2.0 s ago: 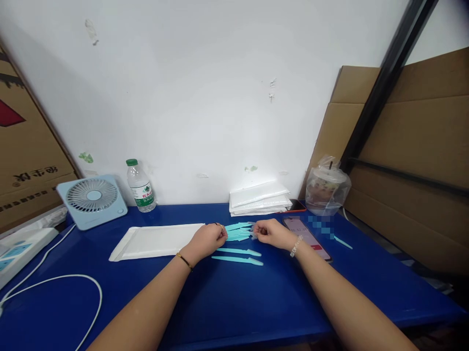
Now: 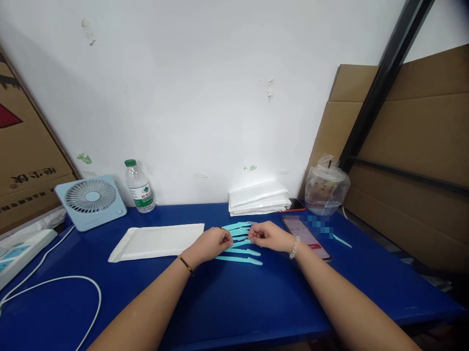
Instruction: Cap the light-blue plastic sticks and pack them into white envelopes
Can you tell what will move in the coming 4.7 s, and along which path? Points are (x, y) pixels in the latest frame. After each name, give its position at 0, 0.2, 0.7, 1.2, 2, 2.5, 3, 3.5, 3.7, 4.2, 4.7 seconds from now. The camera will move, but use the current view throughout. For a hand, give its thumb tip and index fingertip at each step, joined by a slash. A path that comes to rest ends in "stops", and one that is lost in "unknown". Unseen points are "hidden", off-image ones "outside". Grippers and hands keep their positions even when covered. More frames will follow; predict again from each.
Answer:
left hand: (232, 243)/(230, 249) (229, 239)/(229, 239) (226, 238)/(225, 240) (225, 228)/(224, 231) (226, 229)/(225, 232) (225, 237)/(225, 237) (226, 229)/(225, 236) (230, 229)/(227, 235) (231, 229)/(228, 237) (225, 235)/(227, 233) (225, 233)/(224, 235)
right hand: (253, 241)/(251, 243) (257, 237)/(255, 236) (257, 234)/(257, 236) (257, 219)/(257, 217) (256, 218)/(256, 221) (265, 232)/(265, 233) (263, 221)/(262, 220) (255, 219)/(257, 220) (251, 225)/(253, 224) (256, 248)/(255, 242) (252, 233)/(252, 234)

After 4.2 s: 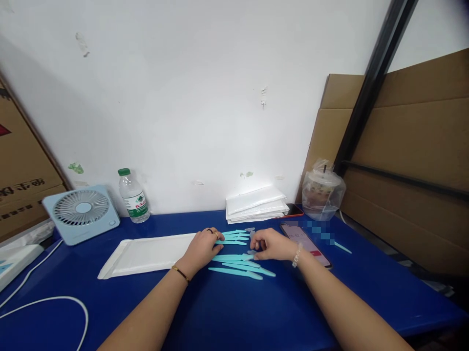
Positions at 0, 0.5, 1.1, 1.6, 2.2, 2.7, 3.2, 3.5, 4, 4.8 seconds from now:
left hand: (223, 245)/(225, 242) (222, 243)/(222, 245) (231, 249)/(229, 251) (223, 243)/(222, 244) (222, 242)/(220, 244) (226, 243)/(223, 245) (227, 248)/(225, 251) (227, 245)/(225, 247) (228, 244)/(225, 247) (222, 241)/(222, 245)
right hand: (255, 258)/(254, 251) (251, 242)/(250, 243) (250, 249)/(247, 247) (260, 240)/(258, 240) (260, 244)/(260, 243) (259, 230)/(260, 229) (255, 238)/(254, 237) (253, 241)/(254, 239) (251, 244)/(251, 242) (254, 237)/(254, 239)

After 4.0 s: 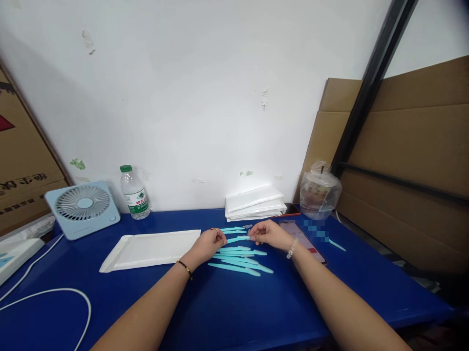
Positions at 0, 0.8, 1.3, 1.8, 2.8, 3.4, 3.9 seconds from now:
bunch of light-blue plastic sticks: (237, 256) (237, 256) (237, 256) (237, 256) (251, 316) (266, 316) (246, 323)
left hand: (227, 240)/(225, 243) (221, 238)/(221, 242) (226, 240)/(225, 242) (235, 244)/(234, 233) (240, 307)/(237, 298) (263, 285)/(259, 272) (258, 281)/(256, 300)
right hand: (250, 240)/(249, 239) (252, 234)/(252, 237) (246, 240)/(246, 242) (249, 231)/(244, 232) (264, 313)/(252, 299) (236, 273)/(239, 248) (222, 274)/(211, 254)

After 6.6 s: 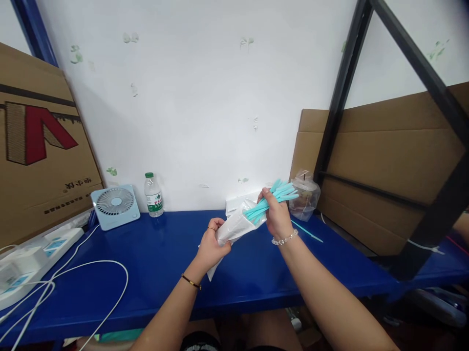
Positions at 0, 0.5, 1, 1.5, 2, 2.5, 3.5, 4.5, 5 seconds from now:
white padded envelope: (233, 231) (217, 234) (221, 231) (220, 251) (215, 257) (203, 250) (199, 212) stops
white padded envelope: hidden hidden hidden hidden (247, 200) (247, 200) (248, 197) (220, 233) (222, 219)
bunch of light-blue plastic sticks: (270, 201) (239, 203) hidden hidden hidden hidden hidden hidden hidden
left hand: (228, 242)/(225, 226) (229, 238)/(216, 220) (223, 232)/(214, 216) (231, 227)/(238, 235) (219, 294)/(232, 282) (210, 286)/(210, 265) (206, 276)/(208, 264) (204, 213)/(198, 211) (210, 193)/(199, 190)
right hand: (264, 190)/(262, 198) (219, 204)/(222, 206) (224, 215)/(223, 203) (244, 242)/(230, 235) (236, 282)/(227, 275) (223, 261)/(221, 264) (229, 207)/(226, 204) (241, 259)/(233, 223) (239, 253)/(232, 225)

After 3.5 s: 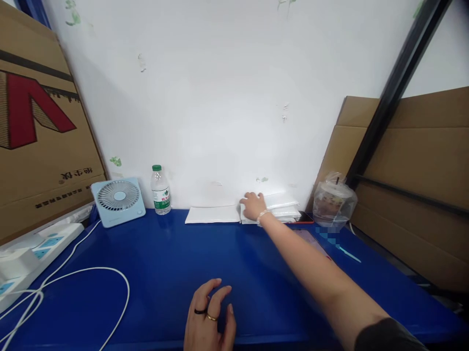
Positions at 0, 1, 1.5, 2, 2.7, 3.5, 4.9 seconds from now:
white padded envelope: (270, 200) (240, 244) (243, 227) (226, 210) (172, 258) stops
bunch of light-blue plastic sticks: hidden hidden (282, 264) (257, 255) (260, 267) stops
left hand: (227, 306)/(229, 288) (223, 220)/(215, 215) (235, 197)/(217, 190) (230, 170)/(210, 164) (229, 254)/(225, 234) (248, 239)/(245, 241) (241, 235)/(242, 232)
right hand: (246, 210)/(242, 205) (265, 278)/(252, 230) (262, 270)/(251, 232) (256, 262)/(250, 246) (257, 259)/(248, 246) (259, 236)/(261, 237) (261, 235)/(261, 234)

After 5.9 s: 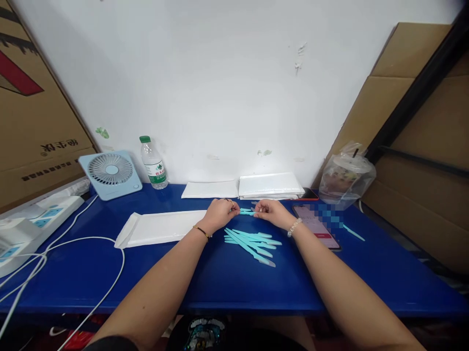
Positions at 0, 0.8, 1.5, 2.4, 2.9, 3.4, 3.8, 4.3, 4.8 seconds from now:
left hand: (239, 211)/(239, 213) (239, 215)/(241, 211) (238, 213)/(238, 213) (246, 224)/(244, 225) (249, 235)/(246, 229) (243, 218)/(239, 220) (238, 215)/(235, 210) (245, 221)/(242, 223) (245, 239)/(242, 237)
right hand: (254, 215)/(257, 214) (265, 235)/(266, 231) (261, 214)/(263, 213) (258, 224)/(258, 224) (263, 210)/(263, 211) (261, 222)/(262, 222) (260, 221)/(261, 216) (259, 221)/(262, 221) (261, 213)/(262, 215)

